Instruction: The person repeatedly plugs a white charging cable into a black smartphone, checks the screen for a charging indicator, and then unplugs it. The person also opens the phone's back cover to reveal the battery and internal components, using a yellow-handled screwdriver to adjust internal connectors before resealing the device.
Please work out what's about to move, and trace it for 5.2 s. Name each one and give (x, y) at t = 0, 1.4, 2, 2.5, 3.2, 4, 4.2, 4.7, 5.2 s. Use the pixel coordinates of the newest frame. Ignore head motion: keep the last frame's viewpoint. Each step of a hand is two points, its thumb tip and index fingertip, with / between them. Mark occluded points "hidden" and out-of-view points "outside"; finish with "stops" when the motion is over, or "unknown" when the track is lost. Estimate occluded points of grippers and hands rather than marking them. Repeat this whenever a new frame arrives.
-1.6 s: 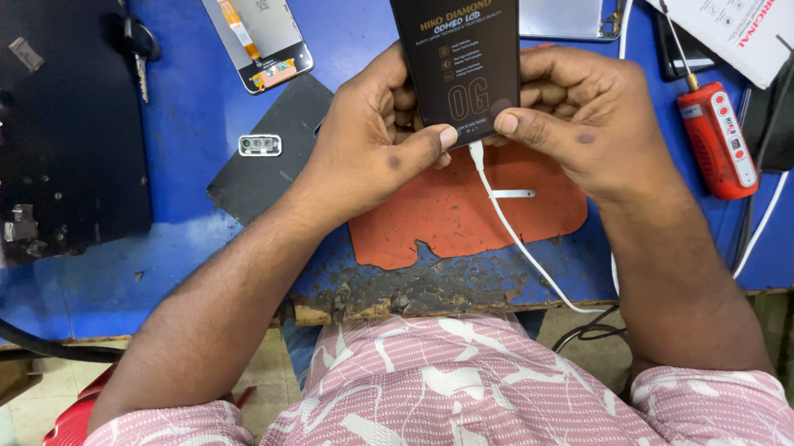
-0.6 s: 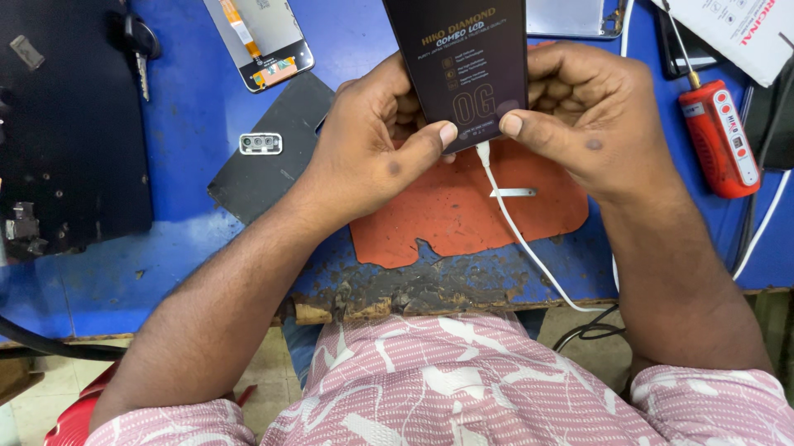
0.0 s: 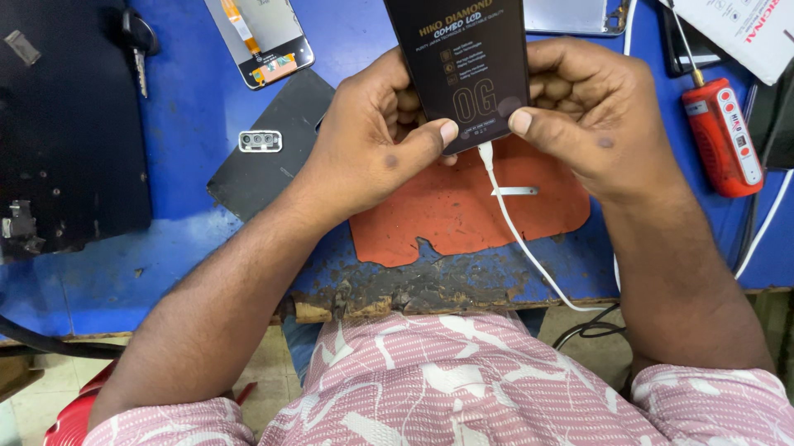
black smartphone: (462, 55) (462, 54) (466, 58) (456, 55) (460, 43) (467, 56) (466, 52) (467, 51) (473, 38)
left hand: (451, 126)/(459, 78) (450, 130)/(463, 77) (452, 132)/(466, 78) (434, 95)/(442, 45) (440, 91)/(449, 56) (439, 85)/(464, 58) (437, 77)/(462, 51) (446, 85)/(456, 47) (445, 84)/(454, 52)
right hand: (520, 115)/(506, 74) (510, 104)/(498, 79) (505, 115)/(498, 78) (497, 121)/(486, 69) (498, 123)/(482, 71) (505, 103)/(484, 54) (501, 104)/(486, 42) (491, 132)/(511, 46) (518, 104)/(506, 41)

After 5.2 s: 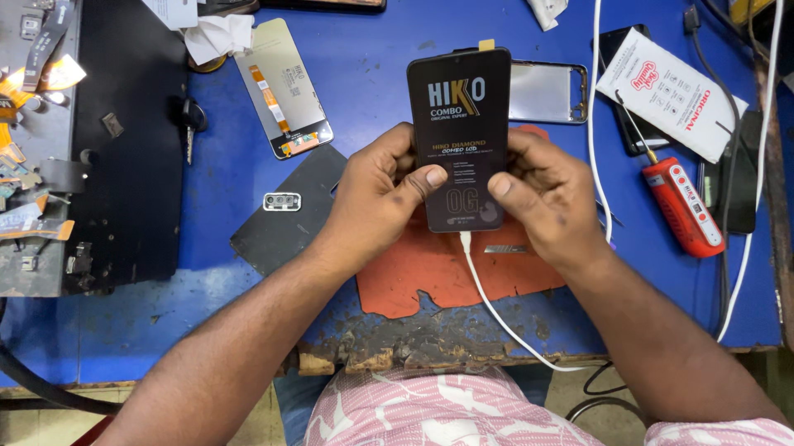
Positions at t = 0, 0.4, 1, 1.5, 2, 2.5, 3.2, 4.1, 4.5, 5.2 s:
black smartphone: (460, 139) (451, 134) (421, 151) (405, 152) (417, 144) (432, 120) (357, 85) (453, 134) (458, 145) (423, 176)
white charging cable: (494, 313) (494, 313) (494, 313) (494, 313) (494, 313) (523, 306) (531, 298) (556, 297) (571, 324) (540, 267)
black motherboard cover plate: hidden hidden (395, 112) (372, 108) (374, 107) hidden hidden hidden hidden (402, 133)
left hand: (440, 170)/(446, 147) (438, 163)/(441, 143) (463, 200)/(437, 92) (422, 186)/(428, 89) (444, 175)/(411, 87) (446, 166)/(460, 162) (385, 120)/(400, 115) (443, 168)/(442, 140) (460, 197)/(416, 94) (428, 191)/(432, 99)
right hand: (496, 185)/(484, 141) (469, 204)/(464, 177) (455, 224)/(455, 155) (492, 178)/(506, 178) (474, 203)/(471, 157) (482, 190)/(474, 153) (473, 196)/(468, 199) (483, 188)/(499, 180) (484, 184)/(502, 178) (548, 148)/(542, 136)

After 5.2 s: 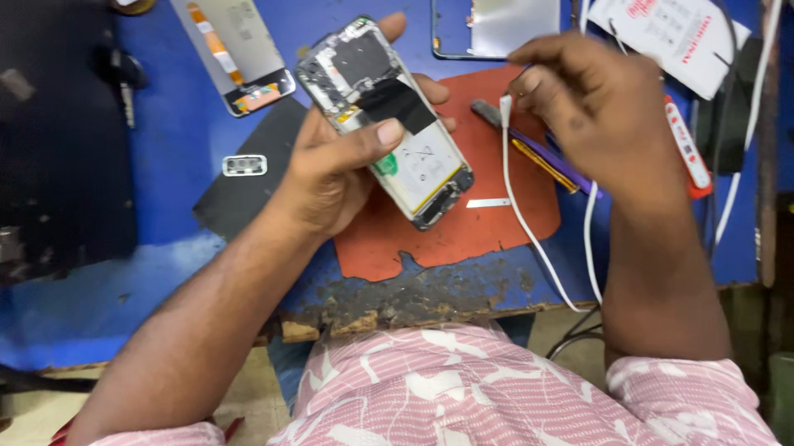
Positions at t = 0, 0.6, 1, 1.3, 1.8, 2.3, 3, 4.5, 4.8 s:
black smartphone: (388, 121) (389, 137) (390, 144) (393, 142) (401, 154) (437, 201) stops
white charging cable: (521, 221) (490, 229) stops
yellow-handled screwdriver: (542, 164) (542, 164) (542, 164) (510, 167) (595, 69) (489, 132) (462, 146) (480, 107) (475, 112)
black motherboard cover plate: (360, 68) (373, 85) (380, 91) (383, 89) (395, 100) (433, 145) (439, 150) (431, 143) (426, 146)
left hand: (392, 138)/(395, 26) (403, 148)/(413, 48) (407, 158)/(421, 59) (409, 159)/(423, 57) (412, 168)/(434, 73) (441, 207)/(472, 186) (448, 211)/(470, 192) (446, 200)/(470, 168) (442, 198)/(467, 166)
right hand: (534, 83)/(527, 68) (524, 158)/(536, 133) (529, 149)/(537, 132) (520, 185)/(529, 158) (569, 93)/(594, 77) (492, 147)/(543, 104) (457, 178)/(488, 126) (456, 142)/(471, 68) (447, 136)/(474, 71)

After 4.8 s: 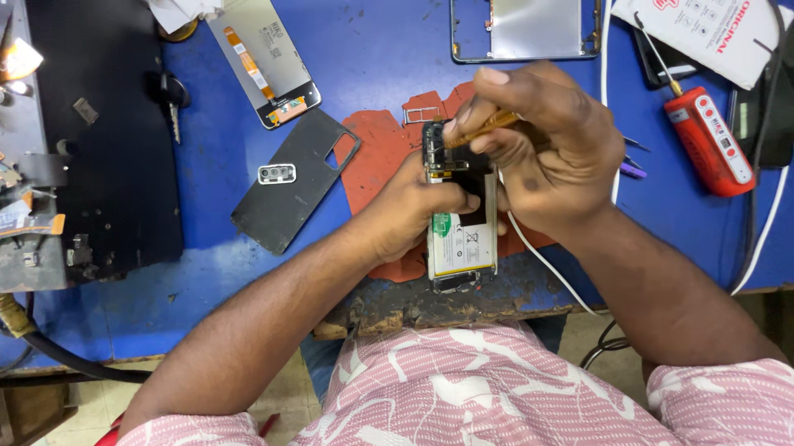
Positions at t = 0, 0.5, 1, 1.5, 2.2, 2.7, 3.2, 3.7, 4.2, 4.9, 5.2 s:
black smartphone: (460, 206) (457, 201) (404, 156) (432, 176) (417, 169) (365, 120) (380, 138) (381, 136) (382, 130) (379, 115) (437, 60)
yellow-handled screwdriver: (489, 124) (527, 99) (545, 53) (476, 161) (522, 139) (480, 167) (513, 118) (525, 99) (506, 99) hidden hidden
black motherboard cover plate: (449, 149) (449, 145) (388, 97) (415, 120) (455, 95) (428, 123) (427, 135) stops
left hand: (466, 202)/(493, 168) (461, 197)/(495, 154) (407, 153)/(436, 78) (389, 99)/(465, 122) (362, 74)/(447, 104) (260, 34)/(396, 25) (292, 73)/(418, 41) (304, 77)/(415, 44) (397, 123)/(412, 77) (367, 81)/(401, 76) (386, 100)/(383, 51)
right hand: (467, 142)/(493, 76) (496, 117)/(576, 42) (490, 83)/(512, 65) (431, 155)/(429, 109) (492, 89)/(492, 82) (454, 157)/(465, 135) (495, 114)/(505, 103) (519, 115)/(538, 93) (516, 103)/(519, 89) (432, 180)/(436, 134) (484, 105)/(494, 93)

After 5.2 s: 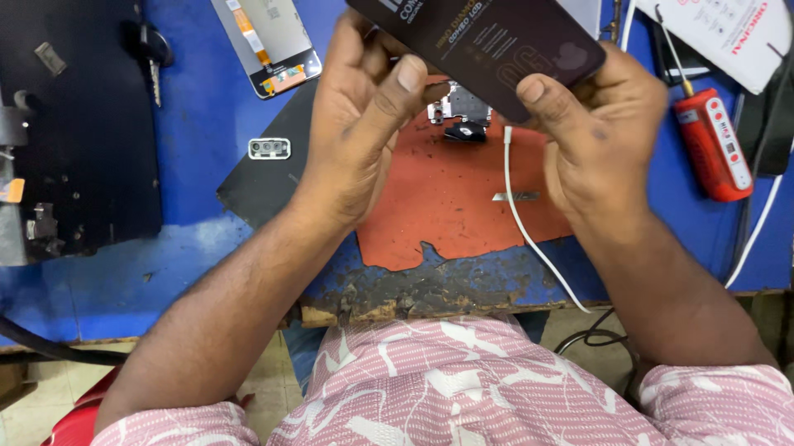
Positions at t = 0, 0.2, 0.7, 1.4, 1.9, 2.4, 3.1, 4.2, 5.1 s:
black smartphone: (471, 31) (427, 58) (379, 41) (396, 48) (479, 103) (441, 145) (445, 149) (436, 135) (390, 42)
white charging cable: (521, 228) (521, 228) (521, 220) (596, 241) (600, 256) (569, 133) (623, 278) (624, 276) (560, 228)
left hand: (416, 72)/(412, 16) (453, 96)/(464, 77) (411, 62)/(435, 57) (444, 98)/(448, 78) (456, 142)/(477, 81) (434, 138)/(466, 178) (441, 129)/(464, 182) (419, 116)/(457, 166) (416, 79)/(391, 28)
right hand: (516, 86)/(526, 74) (503, 104)/(499, 86) (503, 129)/(521, 99) (558, 77)/(548, 71) (511, 131)/(527, 112) (485, 134)/(501, 119) (495, 133)/(510, 125) (497, 131)/(489, 87) (491, 142)/(485, 123)

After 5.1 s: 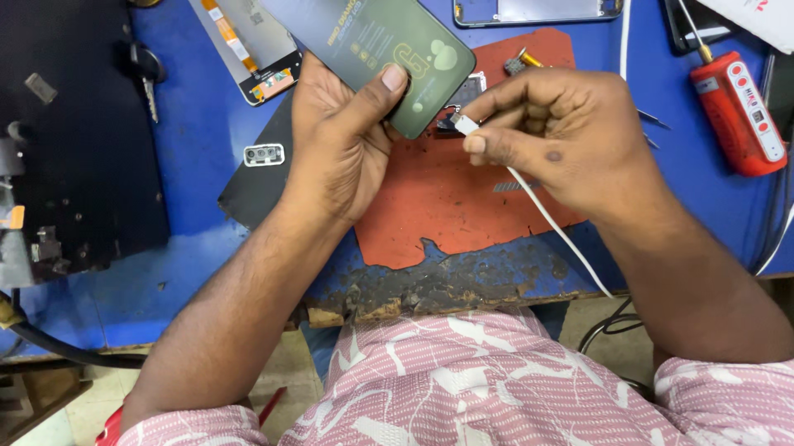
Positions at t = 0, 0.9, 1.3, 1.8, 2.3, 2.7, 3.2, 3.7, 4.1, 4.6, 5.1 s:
black smartphone: (366, 37) (374, 48) (375, 49) (371, 48) (372, 49) (391, 54) (430, 68) (441, 59) stops
white charging cable: (552, 223) (593, 273) (595, 277) (590, 282) (582, 282) (499, 246) stops
left hand: (395, 74)/(368, 22) (402, 82)/(364, 32) (405, 81)/(363, 33) (408, 88)/(363, 32) (408, 87)/(361, 35) (419, 95)/(370, 30) (435, 114)/(411, 38) (423, 98)/(420, 57) (423, 99)/(422, 53) (424, 98)/(421, 57) (424, 101)/(419, 62)
right hand: (482, 134)/(476, 114) (465, 135)/(493, 126) (463, 133)/(493, 127) (460, 133)/(494, 140) (455, 141)/(489, 137) (504, 80)/(508, 64) (472, 112)/(466, 86) (483, 97)/(479, 80) stops

